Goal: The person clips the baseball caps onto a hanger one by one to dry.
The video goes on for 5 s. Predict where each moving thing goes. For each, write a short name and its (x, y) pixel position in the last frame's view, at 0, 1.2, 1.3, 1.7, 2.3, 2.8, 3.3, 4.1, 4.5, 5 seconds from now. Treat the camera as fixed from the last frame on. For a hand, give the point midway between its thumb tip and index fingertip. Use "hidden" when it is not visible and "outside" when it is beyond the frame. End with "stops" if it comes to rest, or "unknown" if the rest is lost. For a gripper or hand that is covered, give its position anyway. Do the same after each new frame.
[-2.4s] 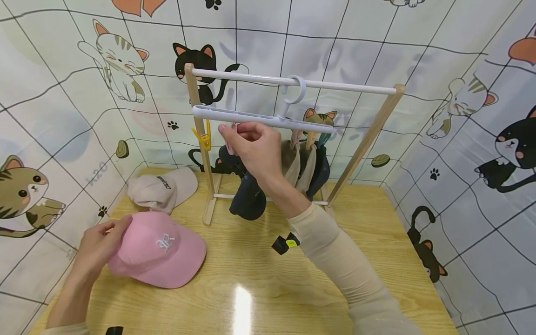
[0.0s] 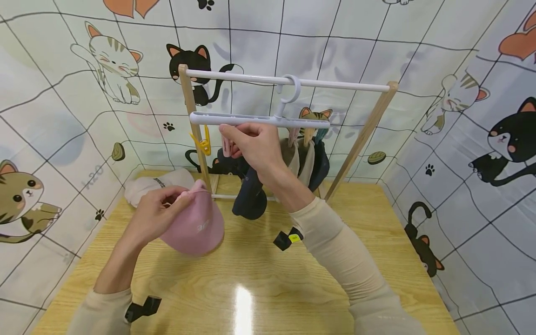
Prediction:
pink baseball cap: (194, 223) (211, 208) (212, 207) (220, 202) (226, 195) (231, 191) (232, 188) (217, 170) (216, 168) (216, 165)
left hand: (195, 197) (211, 175) (214, 174) (219, 169) (229, 165) (235, 166) (235, 167) (235, 166) stops
right hand: (226, 131) (230, 137) (230, 138) (229, 138) (229, 140) stops

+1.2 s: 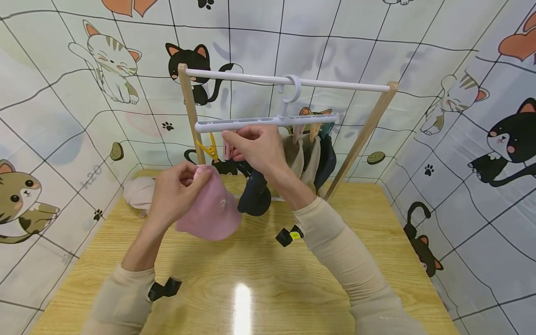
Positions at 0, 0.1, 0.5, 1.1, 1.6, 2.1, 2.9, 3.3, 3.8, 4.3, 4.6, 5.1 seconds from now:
pink baseball cap: (211, 208) (212, 207) (220, 203) (226, 195) (231, 191) (231, 188) (214, 170) (213, 169) (213, 165) (228, 186) (233, 186) (238, 186)
pale lavender hanger with clips: (266, 123) (267, 123) (268, 123) (268, 123) (267, 122) (265, 123) (260, 123) (260, 123) (260, 122) (267, 122) (276, 121) (282, 121)
left hand: (210, 175) (213, 174) (219, 170) (229, 166) (234, 166) (235, 168) (235, 166) (233, 163) (233, 163) (237, 160) (243, 159) (246, 165)
right hand: (230, 137) (229, 138) (229, 138) (229, 140) (230, 140) (230, 141) (229, 142) (229, 143) (228, 143) (231, 142) (236, 140) (243, 140)

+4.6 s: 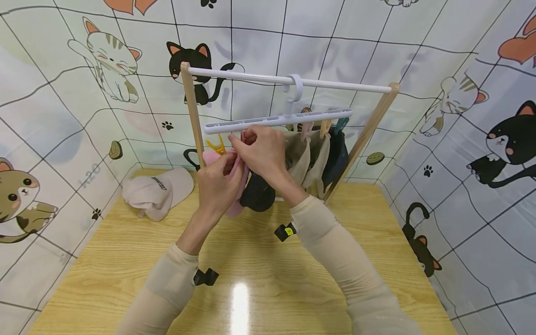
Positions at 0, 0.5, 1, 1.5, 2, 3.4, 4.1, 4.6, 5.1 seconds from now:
left hand: (245, 158) (248, 164) (225, 173) (219, 179) (206, 184) (139, 191) (132, 196) (142, 199) unknown
right hand: (239, 139) (246, 139) (247, 139) (246, 138) (249, 140) (236, 152) (226, 144) (222, 141) (220, 139)

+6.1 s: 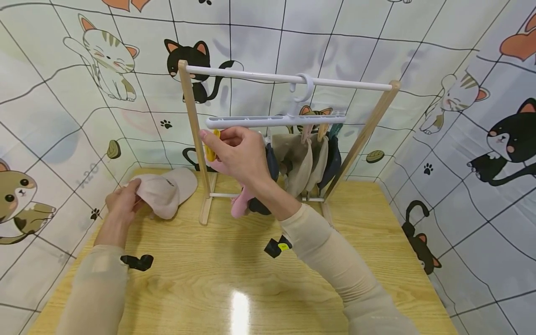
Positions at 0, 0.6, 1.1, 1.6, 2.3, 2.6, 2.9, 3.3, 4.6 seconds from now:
off-white baseball cap: (164, 192) (164, 191) (161, 195) (162, 197) (168, 203) (173, 206) (178, 209) (189, 214) (215, 208)
pale lavender hanger with clips: (276, 121) (277, 121) (279, 122) (280, 121) (280, 122) (281, 122) (282, 121) (283, 121) (287, 121)
left hand: (142, 182) (147, 179) (150, 167) (151, 167) (155, 168) (158, 171) (167, 176) (183, 181) (219, 175)

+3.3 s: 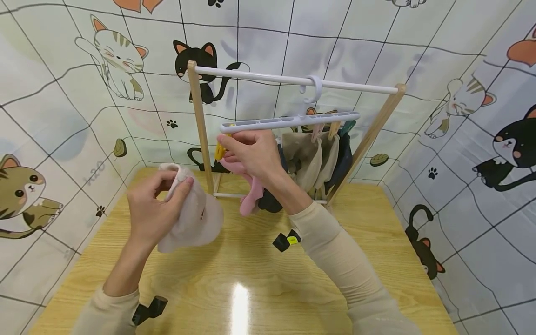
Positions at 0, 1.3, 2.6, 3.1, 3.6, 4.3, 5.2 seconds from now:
off-white baseball cap: (194, 213) (220, 208) (225, 209) (225, 208) stops
left hand: (190, 180) (225, 175) (230, 177) (233, 176) (234, 177) (234, 173) (235, 171)
right hand: (223, 140) (227, 144) (231, 147) (231, 150) stops

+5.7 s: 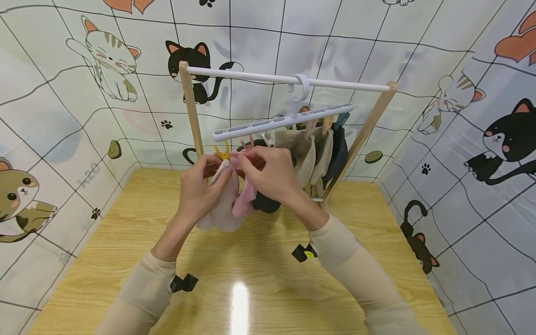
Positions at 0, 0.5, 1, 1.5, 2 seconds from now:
off-white baseball cap: (222, 201) (225, 198) (230, 196) (231, 196) (222, 178)
left hand: (230, 167) (235, 164) (241, 165) (242, 165) (229, 148)
right hand: (243, 160) (268, 177) (284, 187) (293, 191) (303, 195)

